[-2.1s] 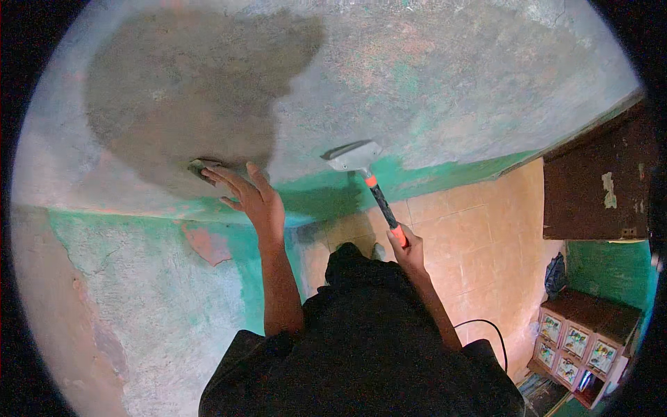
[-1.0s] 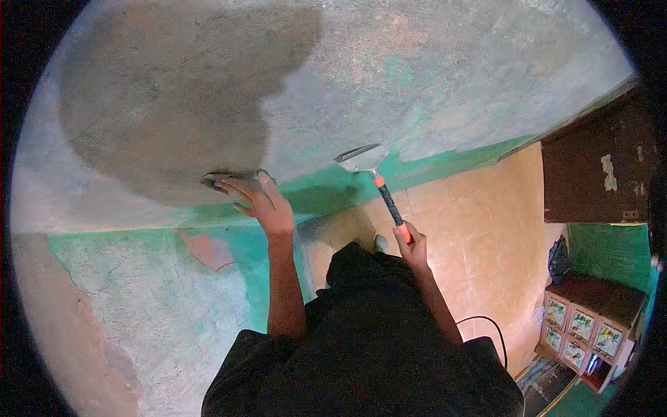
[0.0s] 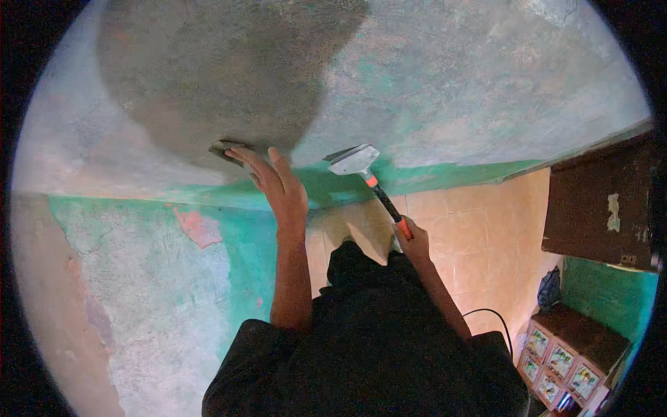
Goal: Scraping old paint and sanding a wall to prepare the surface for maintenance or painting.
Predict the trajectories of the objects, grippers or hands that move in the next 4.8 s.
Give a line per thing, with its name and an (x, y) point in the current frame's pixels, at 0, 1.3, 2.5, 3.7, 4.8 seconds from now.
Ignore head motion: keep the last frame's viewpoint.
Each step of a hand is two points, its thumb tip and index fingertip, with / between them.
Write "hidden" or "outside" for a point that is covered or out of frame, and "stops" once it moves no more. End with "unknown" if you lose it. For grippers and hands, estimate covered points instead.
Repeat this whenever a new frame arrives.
metal scraper with black and orange handle: (373, 185) (372, 187) (370, 190) (361, 195) (356, 194)
folded piece of sandpaper: hidden hidden (221, 155) (216, 158) (209, 163)
right hand: (397, 228)/(403, 217) (386, 231)/(391, 220) (385, 234)/(389, 224) (378, 237)/(382, 226) (373, 235)/(378, 225)

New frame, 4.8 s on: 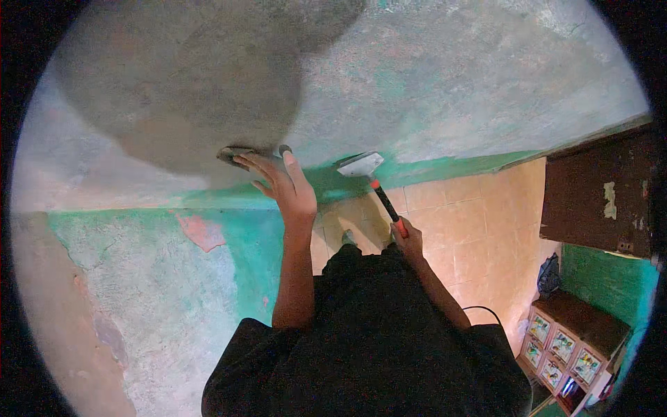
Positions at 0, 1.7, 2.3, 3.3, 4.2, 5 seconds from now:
metal scraper with black and orange handle: (376, 187) (380, 185) (362, 186) stops
right hand: (393, 228)/(398, 217) (395, 225)/(400, 214) (385, 228)/(391, 215) (381, 229)/(387, 215) (381, 231)/(384, 219) (378, 233)/(383, 223)

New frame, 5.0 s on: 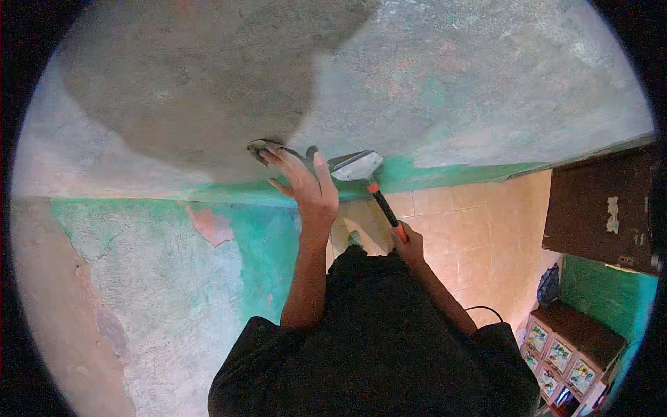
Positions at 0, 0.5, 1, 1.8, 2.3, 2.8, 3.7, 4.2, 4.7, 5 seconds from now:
metal scraper with black and orange handle: (374, 191) (376, 193) (368, 192) (359, 198) (359, 198) (364, 195) (370, 196) (370, 197) (393, 183) (429, 159)
folded piece of sandpaper: hidden hidden hidden (262, 152) (262, 152) (262, 152) (260, 153) (259, 154) (242, 173) (305, 158)
right hand: (392, 234)/(397, 224) (393, 235)/(397, 226) (390, 232)/(396, 220) (386, 238)/(389, 226) (386, 237)/(389, 226) (387, 235)/(391, 224) (390, 236)/(394, 226) (390, 238)/(395, 228) (399, 223)/(405, 220) (416, 199)/(423, 203)

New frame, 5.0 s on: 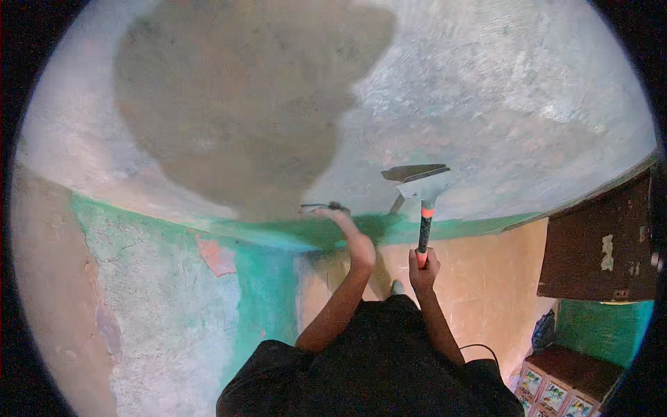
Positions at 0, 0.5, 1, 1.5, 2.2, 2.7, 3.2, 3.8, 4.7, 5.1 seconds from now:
metal scraper with black and orange handle: (426, 215) (495, 201) (506, 160) (517, 145) (533, 139) (543, 146) (552, 148) (547, 153) (542, 155) (538, 158)
folded piece of sandpaper: (315, 207) (360, 205) (332, 216) (330, 218) (282, 213) (269, 215) (262, 213) (259, 206) (255, 212) (276, 208)
left hand: (339, 216)/(322, 208) (355, 211)/(356, 198) (330, 210)/(339, 195) (322, 216)/(337, 200) (287, 222)/(301, 204) (289, 215)/(296, 200) (285, 214)/(286, 204) (292, 214)/(285, 199) (303, 215)/(272, 207) (314, 224)/(279, 210)
right hand: (412, 251)/(418, 255) (460, 234)/(462, 238) (460, 205)/(463, 212) (457, 189)/(458, 196) (467, 174)/(466, 181) (471, 173)/(468, 184) (478, 179)/(478, 179) (467, 175)/(468, 182) (468, 182)/(471, 183) (465, 185)/(471, 182)

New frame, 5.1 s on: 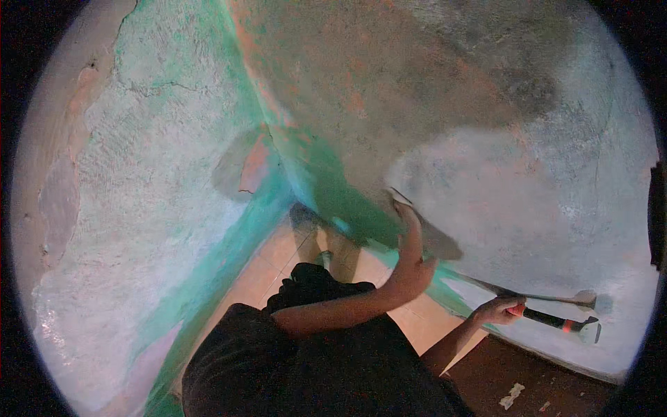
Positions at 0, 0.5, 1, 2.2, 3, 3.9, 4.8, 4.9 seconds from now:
metal scraper with black and orange handle: (564, 324) (555, 329) (560, 332) (559, 330) (544, 329) (514, 313) (503, 298) (508, 299)
folded piece of sandpaper: (400, 198) (364, 168) (367, 144) (378, 153) (405, 127) (515, 235) (504, 262) (520, 251)
left hand: (428, 248)/(401, 203) (401, 223)/(371, 177) (410, 204)/(376, 160) (397, 190)/(376, 149) (441, 214)/(434, 157) (499, 298)/(515, 262) (496, 289)/(499, 264) (503, 285)/(507, 260)
right hand: (518, 299)/(518, 298) (518, 305)/(511, 303) (519, 301)/(511, 299) (522, 303)/(508, 299) (511, 302)/(500, 295) (488, 292)/(482, 284) stops

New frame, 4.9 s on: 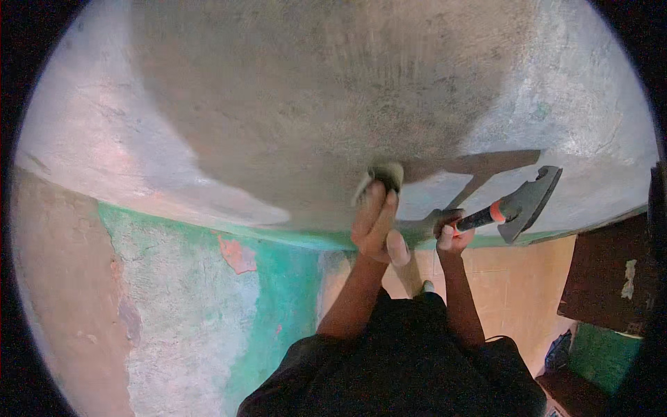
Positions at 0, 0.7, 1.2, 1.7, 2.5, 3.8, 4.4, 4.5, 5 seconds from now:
metal scraper with black and orange handle: (495, 213) (495, 212) (492, 210) (491, 205) (513, 201) (528, 195) (528, 195) (530, 199) (535, 198)
folded piece of sandpaper: (382, 177) (384, 198) (410, 208) (398, 215) (304, 218) (297, 219) (274, 224) (293, 219) (273, 222)
left hand: (383, 224)/(385, 194) (403, 235)/(391, 200) (421, 240)/(420, 209) (419, 241)/(408, 214) (341, 222)/(305, 216) (322, 227)/(304, 216) (289, 226)/(286, 214) (298, 229)/(294, 214) (301, 227)/(275, 217)
right hand: (450, 224)/(449, 220) (441, 223)/(451, 220) (438, 225)/(450, 220) (437, 225)/(449, 218) (451, 221)/(453, 218) (462, 219)/(455, 217) stops

